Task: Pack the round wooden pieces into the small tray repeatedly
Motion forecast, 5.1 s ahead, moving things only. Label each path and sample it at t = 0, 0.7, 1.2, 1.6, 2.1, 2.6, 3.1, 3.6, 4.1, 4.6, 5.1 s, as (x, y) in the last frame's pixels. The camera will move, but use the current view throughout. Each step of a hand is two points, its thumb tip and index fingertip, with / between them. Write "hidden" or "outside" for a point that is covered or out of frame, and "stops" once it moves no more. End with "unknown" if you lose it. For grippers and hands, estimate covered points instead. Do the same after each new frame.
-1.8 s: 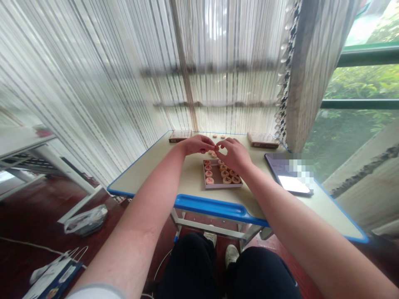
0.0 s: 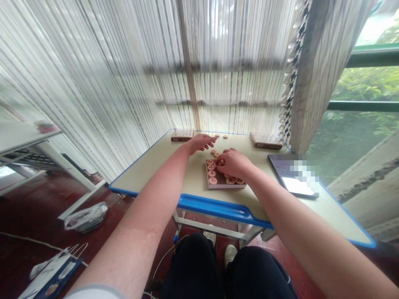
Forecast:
round wooden chess piece: (217, 136) (217, 136) (217, 136) (217, 136) (217, 136) (217, 136) (217, 136) (217, 136) (217, 136) (217, 138) (228, 152)
left hand: (218, 137)/(215, 143) (218, 138)/(215, 144) (217, 139)/(216, 143) (218, 140)/(216, 144) (214, 147)/(212, 147) (215, 151)/(213, 150) (214, 148)/(212, 150) (215, 150)/(212, 150) (210, 145)/(210, 144) (205, 140)/(207, 137) (205, 143)/(207, 137)
right hand: (218, 166)/(217, 164) (215, 157)/(212, 156) (214, 160)/(209, 161) (212, 161)/(208, 161) (233, 141)/(228, 136) (250, 149)/(244, 143) (242, 157)/(237, 153) (242, 155)/(239, 154) (236, 149)/(234, 147) (217, 138)/(216, 138) (231, 153)/(226, 153)

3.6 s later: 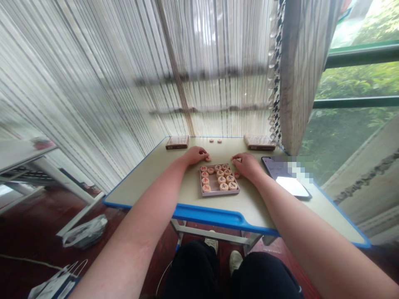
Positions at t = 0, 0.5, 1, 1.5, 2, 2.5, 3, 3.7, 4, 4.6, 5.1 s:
round wooden chess piece: (211, 141) (211, 141) (211, 143) (222, 157) (224, 159) (211, 164) (210, 168) stops
left hand: (208, 156)/(207, 156) (204, 151)/(204, 150) (199, 147)/(201, 143) (199, 149)/(201, 144) (201, 150)/(201, 145) (201, 151)/(202, 146) stops
right hand: (235, 160)/(233, 159) (229, 154)/(228, 152) (211, 143)/(210, 143) (225, 158)/(221, 158) (227, 159)/(224, 159) (212, 165)/(210, 161) (210, 170)/(208, 168) (210, 171)/(208, 168) (212, 168)/(209, 163) (222, 146)/(218, 141) (221, 146)/(218, 145)

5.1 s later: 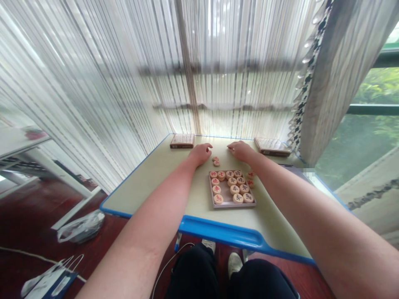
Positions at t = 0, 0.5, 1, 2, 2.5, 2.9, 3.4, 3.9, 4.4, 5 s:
round wooden chess piece: (231, 149) (223, 170) (224, 182) (222, 183) stops
right hand: (231, 148)/(228, 147) (225, 174)/(221, 169) (227, 190)/(224, 187) (226, 188)/(223, 187) (227, 185)/(222, 185) (225, 184)/(221, 183) (220, 182)/(218, 181) (248, 168)/(240, 164) (255, 173)/(251, 168) (254, 170)/(251, 167)

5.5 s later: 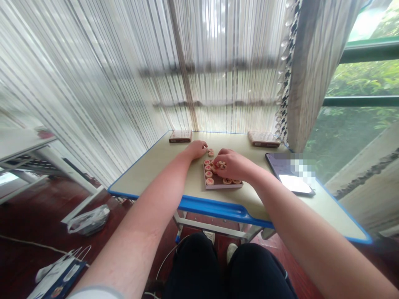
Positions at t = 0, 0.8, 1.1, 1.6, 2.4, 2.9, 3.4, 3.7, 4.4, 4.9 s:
round wooden chess piece: hidden hidden hidden (240, 165) (242, 163) (241, 164) (240, 161) (239, 157) (218, 174) (217, 178)
right hand: (218, 170)/(214, 166) (215, 169)/(213, 166) (215, 170)/(214, 168) (241, 166)/(234, 161) (244, 165)/(238, 162) (242, 164)/(241, 162) (242, 163)/(239, 161) (238, 159)/(238, 159) (219, 181)/(221, 182) (219, 182)/(219, 184)

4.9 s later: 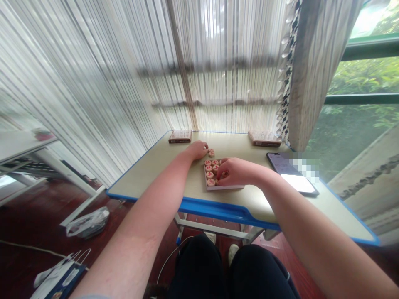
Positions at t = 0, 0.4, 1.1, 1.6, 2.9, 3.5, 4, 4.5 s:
round wooden chess piece: (211, 151) (211, 151) (209, 151) (213, 150) (219, 154) (218, 175) stops
left hand: (208, 151)/(207, 150) (208, 151)/(207, 150) (212, 150)/(211, 150) (215, 151)/(214, 148) (215, 141)/(213, 142) (212, 141)/(210, 143) (210, 150)/(209, 150) (211, 150)/(209, 151)
right hand: (220, 183)/(220, 185) (223, 178)/(219, 182) (220, 180)/(222, 183) (227, 156)/(225, 156) (221, 157)/(221, 153) (221, 178)/(221, 175) (221, 177)/(221, 174) (219, 177)/(222, 177)

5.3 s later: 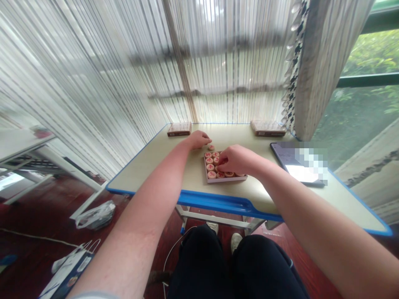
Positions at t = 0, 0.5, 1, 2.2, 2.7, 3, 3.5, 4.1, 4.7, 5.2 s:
round wooden chess piece: (211, 148) (211, 148) (211, 148) (211, 148) (211, 148) (211, 147) (219, 143) (222, 141) (220, 166) (218, 167)
left hand: (212, 143)/(210, 143) (212, 143)/(210, 143) (213, 142)/(210, 143) (214, 147)/(212, 146) (214, 147)/(212, 146) (214, 150)/(212, 148) (218, 143)/(219, 139) (219, 136)/(220, 137) (213, 138)/(209, 141) (213, 138)/(210, 141)
right hand: (219, 167)/(224, 169) (222, 174)/(221, 174) (226, 169)/(224, 169) (231, 165)/(226, 164) (232, 164)/(225, 164) (232, 160)/(224, 160) (227, 147)/(226, 144) (223, 144)/(224, 141) (222, 169)/(223, 166) (223, 169)/(220, 167)

